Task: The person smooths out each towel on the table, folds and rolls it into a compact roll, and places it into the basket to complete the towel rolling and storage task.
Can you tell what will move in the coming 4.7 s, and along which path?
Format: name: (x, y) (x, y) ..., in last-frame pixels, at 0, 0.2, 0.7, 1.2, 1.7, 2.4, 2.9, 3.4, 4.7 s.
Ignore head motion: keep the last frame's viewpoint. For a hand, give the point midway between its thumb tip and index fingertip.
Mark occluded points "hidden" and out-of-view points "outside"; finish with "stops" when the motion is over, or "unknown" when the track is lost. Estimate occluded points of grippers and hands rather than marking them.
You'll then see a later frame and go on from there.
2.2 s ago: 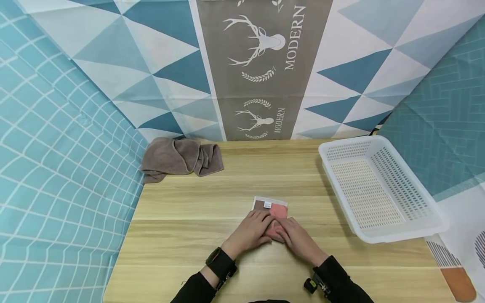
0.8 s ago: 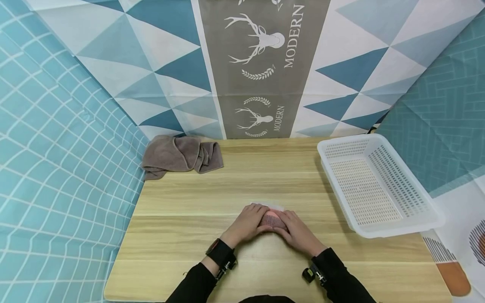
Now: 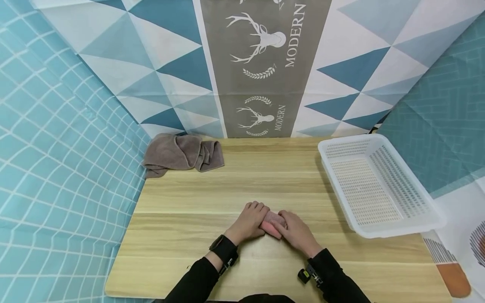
pink and brown towel: (273, 224) (271, 222) (280, 217) (325, 200) (375, 199) (375, 208) (374, 213) (369, 216) (362, 219)
left hand: (264, 222) (264, 221) (272, 217) (313, 200) (361, 200) (363, 212) (364, 216) (361, 210) (219, 173)
right hand: (270, 222) (267, 221) (280, 218) (325, 201) (378, 200) (371, 212) (365, 218) unknown

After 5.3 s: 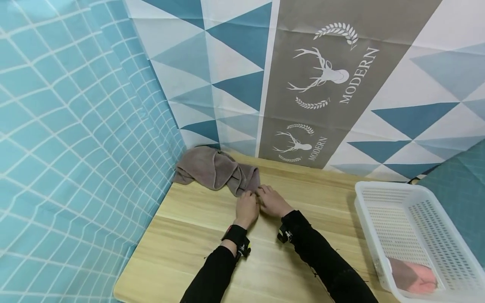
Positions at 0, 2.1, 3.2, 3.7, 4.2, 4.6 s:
gray-brown towel: (217, 170) (251, 197) (269, 222) (265, 220) (262, 217) (260, 217)
left hand: (252, 202) (203, 203) (187, 227) (237, 207) (205, 194) (188, 205)
right hand: (254, 198) (319, 210) (348, 192) (302, 211) (319, 215) (326, 216)

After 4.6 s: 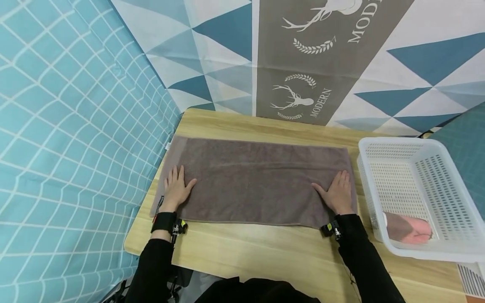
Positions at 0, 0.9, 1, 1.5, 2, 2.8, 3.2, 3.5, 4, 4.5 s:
gray-brown towel: (258, 183) (259, 187) (259, 187) (259, 188) (257, 187) (254, 185) (254, 185) (254, 185) (255, 184) (255, 173)
left hand: (182, 173) (153, 210) (152, 209) (155, 212) (147, 205) (141, 199) (143, 193) (143, 188) (144, 183) (142, 164)
right hand: (326, 179) (349, 221) (350, 223) (355, 229) (349, 236) (347, 235) (348, 237) (347, 237) (347, 225) (360, 198)

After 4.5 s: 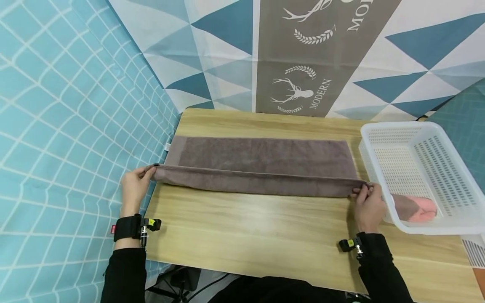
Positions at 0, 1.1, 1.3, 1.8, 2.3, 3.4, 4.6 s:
gray-brown towel: (261, 168) (257, 158) (256, 156) (256, 155) (256, 156) (261, 159) (264, 157)
left hand: (146, 167) (157, 138) (156, 140) (203, 155) (184, 158) (170, 151) (201, 156)
right hand: (366, 185) (353, 144) (352, 139) (316, 151) (326, 158) (342, 164) (296, 140)

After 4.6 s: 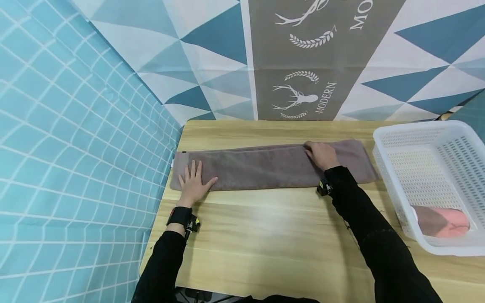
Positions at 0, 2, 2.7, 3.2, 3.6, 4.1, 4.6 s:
gray-brown towel: (269, 167) (263, 164) (261, 167) (263, 168) (256, 167) stops
left hand: (202, 170) (194, 178) (333, 163) (348, 158) (340, 142) (328, 147) (326, 152)
right hand: (302, 148) (354, 172) (360, 176) (356, 170) (339, 168) (330, 176) (338, 176)

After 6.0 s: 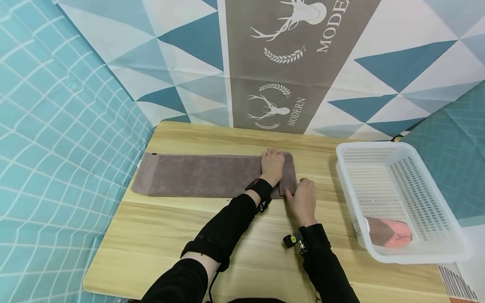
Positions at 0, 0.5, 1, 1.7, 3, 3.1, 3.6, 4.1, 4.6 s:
gray-brown towel: (217, 175) (219, 176) (225, 179) (223, 180) (227, 180) (227, 181) (228, 181) (232, 183) (227, 182)
left hand: (278, 162) (287, 160) (286, 165) (275, 162) (271, 164) (272, 166) (279, 171) (274, 173) (262, 163)
right hand: (289, 186) (284, 191) (286, 195) (282, 196) (263, 192) (266, 191) (274, 192) (273, 189) (260, 186)

